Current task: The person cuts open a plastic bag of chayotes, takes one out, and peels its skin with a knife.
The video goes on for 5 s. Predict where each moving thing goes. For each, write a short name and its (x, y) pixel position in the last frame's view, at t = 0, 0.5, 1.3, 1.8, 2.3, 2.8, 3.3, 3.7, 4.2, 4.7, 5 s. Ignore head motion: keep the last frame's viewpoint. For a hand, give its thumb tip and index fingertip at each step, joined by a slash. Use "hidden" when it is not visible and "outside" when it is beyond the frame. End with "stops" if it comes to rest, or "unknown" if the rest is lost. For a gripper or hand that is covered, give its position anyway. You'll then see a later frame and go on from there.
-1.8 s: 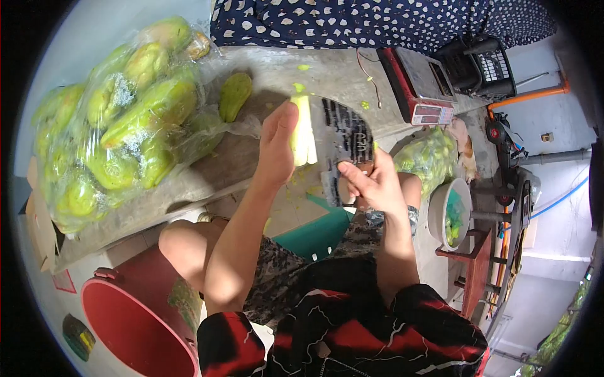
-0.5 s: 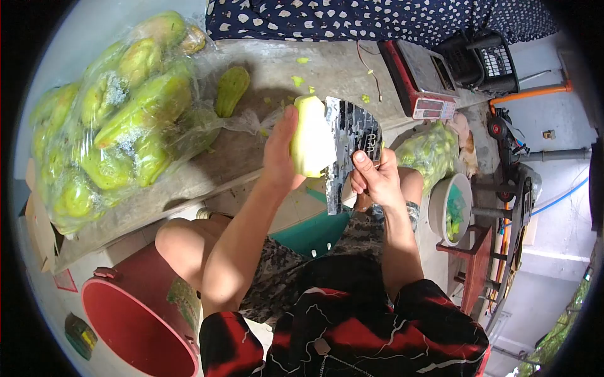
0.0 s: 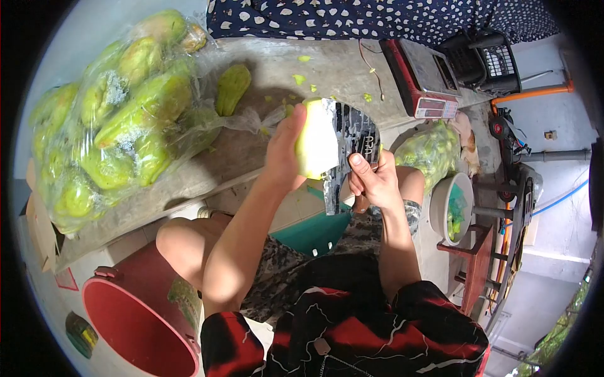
black cleaver knife: (350, 149) (342, 144) (348, 152) (302, 166) (301, 171) (302, 178) (297, 172) (296, 163) (295, 155) (292, 147) (309, 137)
pale peeled chayote: (316, 139) (311, 128) (281, 113) (274, 117) (275, 121) (272, 120) (273, 122) (277, 120) (278, 120) (280, 119) (283, 119)
left hand: (293, 104)/(326, 116) (299, 106)/(314, 108) (245, 95)/(281, 82) (241, 110)/(265, 86) (245, 118)/(268, 90) (238, 117)/(265, 91) (237, 120)/(264, 94) (241, 121)/(266, 96) (247, 124)/(272, 96) (247, 120)/(275, 93) (252, 107)/(279, 86)
right hand: (352, 154)/(357, 172) (338, 152)/(344, 166) (352, 172)/(361, 174) (316, 197)/(321, 189) (315, 203)/(322, 194) (320, 209)/(324, 202) (315, 201)/(318, 194) (313, 196)/(318, 190) (311, 192)/(318, 185) (307, 188)/(314, 179) (320, 167)/(328, 162)

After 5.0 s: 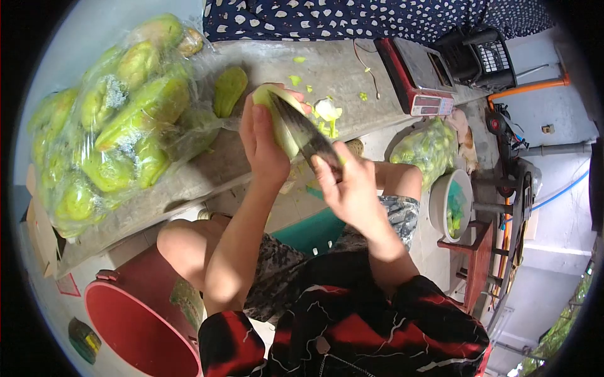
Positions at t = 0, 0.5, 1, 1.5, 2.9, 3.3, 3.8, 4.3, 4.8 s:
black cleaver knife: (306, 135) (354, 124) (352, 152) (299, 169) (298, 130) (351, 129) (415, 151) (362, 153) (356, 155)
pale peeled chayote: (280, 118) (303, 123) (288, 119) (278, 118) (286, 119) (298, 123) (283, 119) (289, 124) (331, 148)
left hand: (250, 106)/(275, 86) (275, 97)/(309, 93) (249, 95)/(293, 85) (246, 118)/(272, 91) (256, 106)/(282, 90) (272, 98)/(305, 92) (253, 94)/(290, 87) (269, 104)/(297, 105) (348, 163)/(340, 127)
right hand: (317, 164)/(325, 159) (353, 147)/(353, 143) (352, 174)/(361, 177) (315, 200)/(322, 196) (316, 166)/(323, 159) (351, 147)/(351, 149) (407, 167)/(400, 174) (363, 166)/(367, 172) (373, 181)/(380, 176)

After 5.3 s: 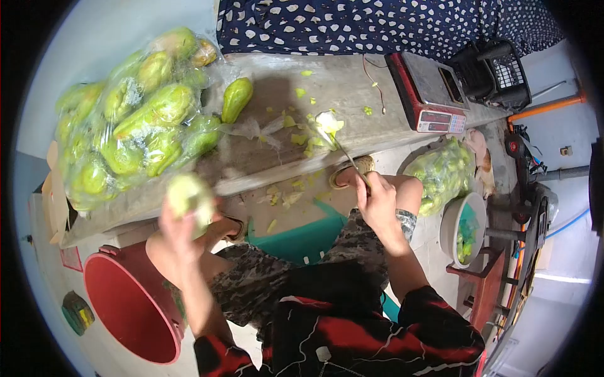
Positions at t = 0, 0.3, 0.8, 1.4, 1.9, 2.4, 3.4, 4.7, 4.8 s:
black cleaver knife: (349, 157) (359, 170) (358, 170) (344, 198) (332, 183) (304, 192) (347, 146) (276, 175) (278, 175)
pale peeled chayote: (191, 201) (117, 302) hidden hidden hidden hidden hidden hidden hidden
green chayote: (236, 99) (236, 99) (236, 99) (243, 89) (315, 152) (298, 155) (269, 147) (280, 139) (282, 139)
left hand: (188, 213)/(187, 180) (105, 298)/(98, 292) (127, 234)/(114, 227) (252, 100)/(234, 80) (326, 170)/(320, 137) (308, 173)/(302, 146) (285, 160)/(271, 130) (283, 169)/(270, 134) (283, 169)/(271, 133)
right hand: (359, 179)/(366, 181) (358, 182)/(362, 189) (357, 182)/(363, 189) (348, 221)/(355, 220) (344, 205)/(344, 181) (325, 208)/(320, 186) (356, 172)/(361, 163) (297, 189)/(291, 173) (302, 192)/(293, 171)

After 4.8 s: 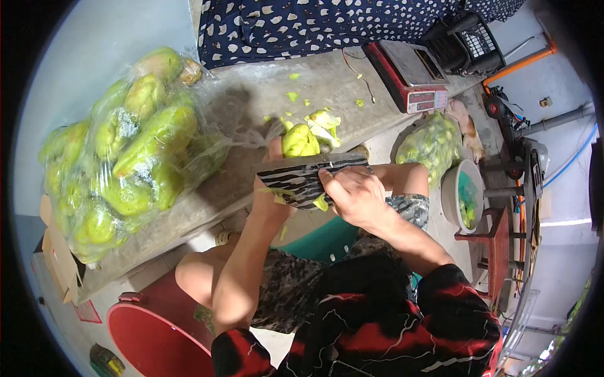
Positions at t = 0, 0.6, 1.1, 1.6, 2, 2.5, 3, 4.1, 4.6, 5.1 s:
black cleaver knife: (307, 180) (333, 141) (330, 141) (334, 141) (335, 145) (332, 157) (331, 169) (298, 201) (303, 192) (325, 184)
green chayote: (300, 144) (303, 153) (303, 155) (298, 154) (296, 164) (295, 155) (305, 165) (290, 164) stops
left hand: (303, 174)/(288, 140) (317, 170)/(293, 142) (312, 175)/(291, 141) (306, 180)/(288, 144) (280, 148)/(302, 146) (304, 170)/(288, 132) (313, 183)/(304, 148) (264, 149)/(295, 150) (267, 152)/(294, 143) (271, 146)/(292, 143)
right hand: (332, 191)/(323, 173) (353, 166)/(353, 150) (351, 170)/(350, 152) (352, 161)/(355, 157) (347, 167)/(351, 165) (353, 181)/(351, 163) (357, 194)/(351, 165) (318, 206)/(314, 195) (320, 201)/(315, 187) (350, 202)/(342, 179)

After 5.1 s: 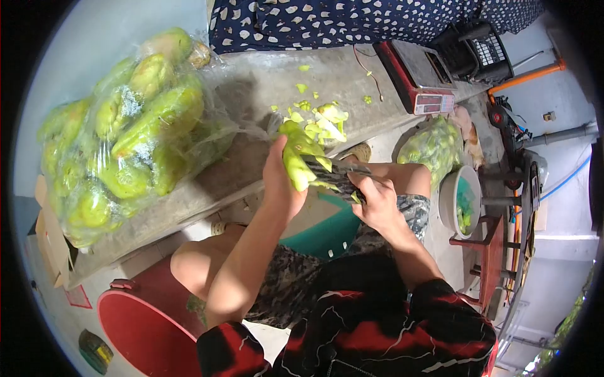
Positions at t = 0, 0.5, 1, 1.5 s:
black cleaver knife: (332, 177) (342, 186) (344, 177) (346, 166)
green chayote: (301, 156) (312, 160) (315, 164) (320, 168)
left hand: (280, 135)/(302, 133) (294, 138)/(317, 137) (301, 138)/(324, 140) (304, 143)/(329, 145)

